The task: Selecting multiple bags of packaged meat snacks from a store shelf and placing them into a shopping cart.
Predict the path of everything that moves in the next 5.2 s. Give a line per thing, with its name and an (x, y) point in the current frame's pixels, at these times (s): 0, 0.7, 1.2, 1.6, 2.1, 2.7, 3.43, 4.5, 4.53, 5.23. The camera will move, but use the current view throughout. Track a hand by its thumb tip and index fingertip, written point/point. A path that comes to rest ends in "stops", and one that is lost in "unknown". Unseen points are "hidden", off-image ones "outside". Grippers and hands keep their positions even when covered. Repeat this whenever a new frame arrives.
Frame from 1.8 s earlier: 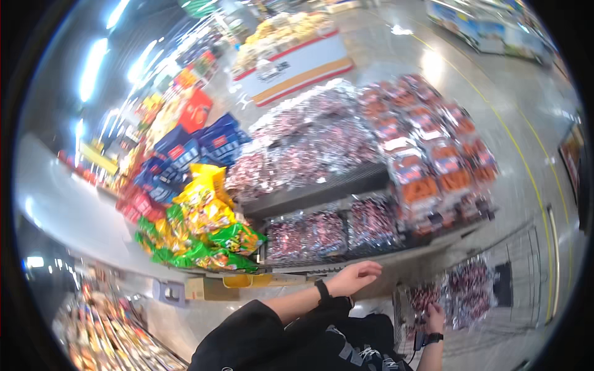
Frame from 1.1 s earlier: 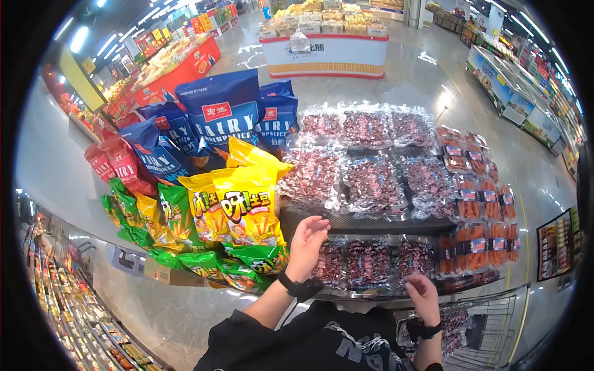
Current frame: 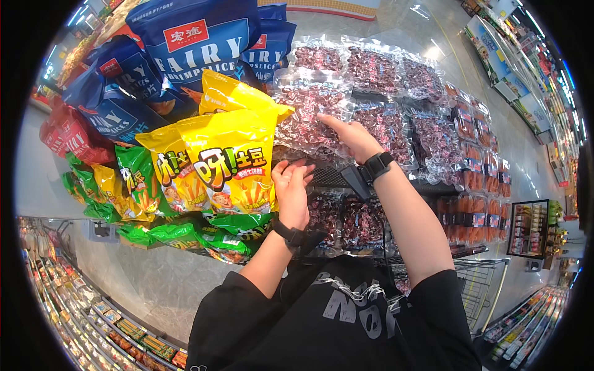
clear bag of red meat snacks: (309, 119) (348, 114) (419, 230) (435, 291) (424, 311) (390, 299) (401, 294) (413, 300) stops
left hand: (302, 166)/(293, 159) (299, 170)/(295, 154) (396, 256)/(387, 212) (420, 303)/(422, 271) (417, 317)/(415, 296) (381, 303)/(377, 298) (390, 298)/(394, 288) (348, 197)/(334, 176) (338, 190)/(322, 171) (307, 159)/(305, 166)
right hand: (325, 116)/(328, 132) (372, 123)/(374, 121) (428, 260)/(445, 234) (427, 314)/(435, 302) (419, 327)/(417, 321) (390, 312)/(387, 306) (396, 309)/(399, 310) (470, 231)/(476, 221) (463, 223)/(468, 212) (404, 155)/(404, 164)

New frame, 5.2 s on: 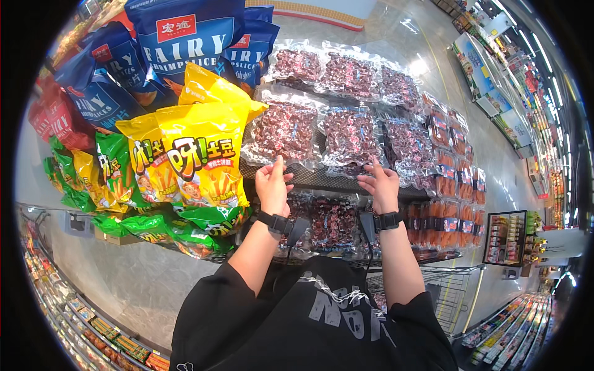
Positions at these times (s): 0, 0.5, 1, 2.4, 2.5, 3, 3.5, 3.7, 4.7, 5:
clear bag of red meat snacks: (351, 137) (354, 141) (364, 143) (306, 168) (303, 170) (308, 166) (304, 164) (302, 166) (311, 184) (315, 187)
left hand: (280, 158)/(277, 166) (288, 172)/(284, 175) (278, 170)/(283, 165) (310, 213)/(303, 192) (309, 215)/(300, 191) (294, 213)/(278, 177) (272, 190)/(276, 181) (276, 193)/(277, 180) (297, 203)/(291, 184) (299, 210)/(291, 187)
right hand: (377, 159)/(377, 168) (379, 162)/(371, 163) (381, 167)/(378, 159) (338, 193)/(332, 189) (338, 192)/(333, 185) (342, 185)/(345, 181) (336, 180)/(328, 182) (336, 179)/(326, 180) (339, 198)/(338, 185) (347, 206)/(349, 188)

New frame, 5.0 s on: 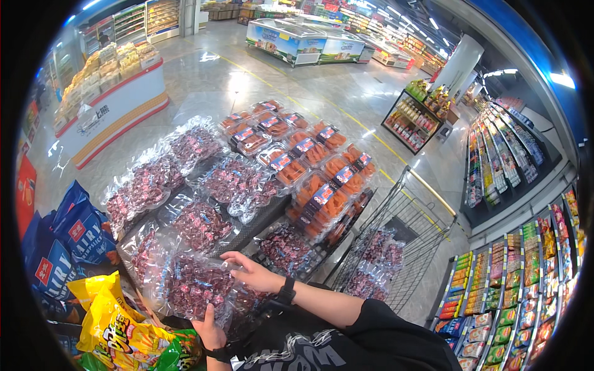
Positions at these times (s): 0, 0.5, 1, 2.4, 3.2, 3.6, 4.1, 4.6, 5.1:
clear bag of red meat snacks: (198, 286) (223, 277) (335, 268) (365, 308) (383, 295) stops
left hand: (211, 306)/(194, 295) (237, 308)/(211, 288) (327, 305)/(312, 272) (362, 311)/(349, 312) (372, 304)/(365, 299) (398, 287)/(395, 292) (407, 281)/(406, 279) (460, 245)/(438, 234) (448, 285)/(440, 261)
right hand: (233, 273)/(222, 260) (263, 283)/(261, 247) (368, 295)/(371, 269) (375, 320)/(364, 327) (386, 308)/(378, 310) (398, 297)/(391, 304) (397, 294)/(389, 301) (416, 280)/(428, 266) (414, 311)/(411, 302)

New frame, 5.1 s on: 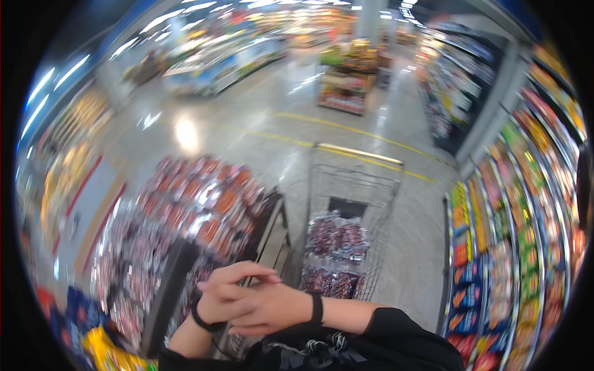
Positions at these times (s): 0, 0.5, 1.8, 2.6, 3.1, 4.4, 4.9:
clear bag of red meat snacks: (148, 246) (148, 246) (152, 241) (157, 247) (154, 260) (330, 289) (336, 263)
left hand: (258, 304)/(265, 268) (208, 328)/(205, 316) (160, 244)/(160, 245) (159, 258)/(158, 254) (155, 274)/(152, 270) (329, 298)/(320, 290) (334, 266)/(324, 260)
right hand: (237, 330)/(240, 320) (216, 352)/(210, 346) (176, 246)/(189, 244) (191, 245)/(191, 246) (190, 269)/(185, 257) (351, 306)/(353, 299) (354, 276)/(354, 271)

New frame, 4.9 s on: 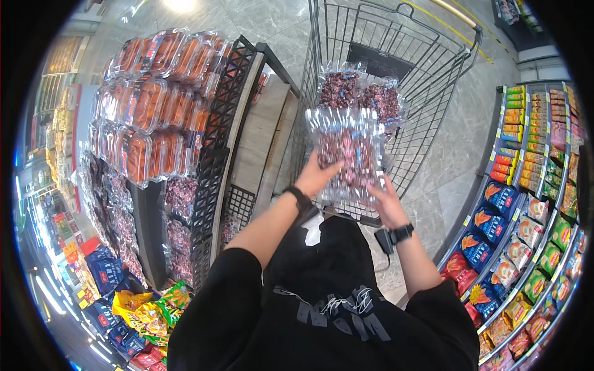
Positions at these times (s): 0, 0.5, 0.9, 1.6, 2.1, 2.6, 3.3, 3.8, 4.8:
clear bag of red meat snacks: (347, 158) (339, 98) (340, 104) stops
clear bag of red meat snacks: (97, 164) (97, 164) (97, 164) (97, 164) (97, 164) (100, 166) (90, 173) (85, 183) (165, 243)
left hand: (343, 163)/(331, 147) (328, 124)/(313, 107) (267, 214)/(260, 195) (137, 245)/(128, 236) (101, 218)/(107, 206) (94, 181)/(106, 169) (95, 178)/(98, 171) (91, 189)/(96, 178) (156, 270)/(163, 237)
right hand: (372, 184)/(373, 171) (350, 123)/(362, 116) (358, 132)/(373, 115) (170, 153)/(158, 113) (90, 183)/(85, 165) (97, 161)/(103, 138) (89, 168)/(99, 157) (84, 170)/(88, 167) (191, 260)/(203, 222)

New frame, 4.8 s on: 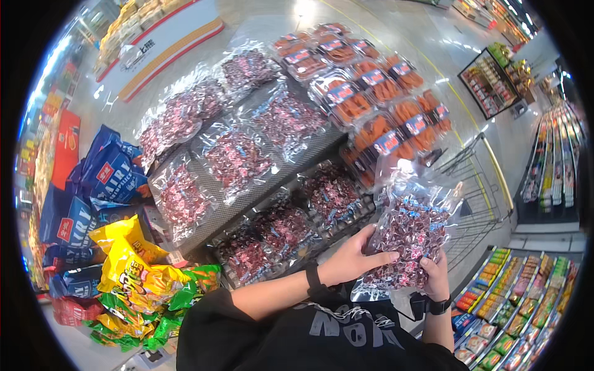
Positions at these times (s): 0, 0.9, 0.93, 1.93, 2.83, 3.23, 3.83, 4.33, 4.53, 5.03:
clear bag of red meat snacks: (410, 237) (424, 275) (426, 273) (443, 233) (443, 233) hidden hidden hidden hidden hidden
left hand: (397, 254)/(394, 229) (422, 281)/(418, 272) (425, 277)/(421, 268) (425, 248)/(424, 237) (323, 244)/(319, 223) (280, 224)/(270, 202) (153, 130)/(143, 129) (186, 118)/(157, 107) (185, 116)/(164, 118) (192, 106)/(171, 119)
right hand: (424, 258)/(420, 238) (430, 291)/(424, 287) (432, 288)/(427, 283) (493, 267)/(500, 255) outside outside (238, 72)/(234, 76) (207, 92)/(221, 86) (194, 101)/(214, 95) (198, 99)/(205, 102)

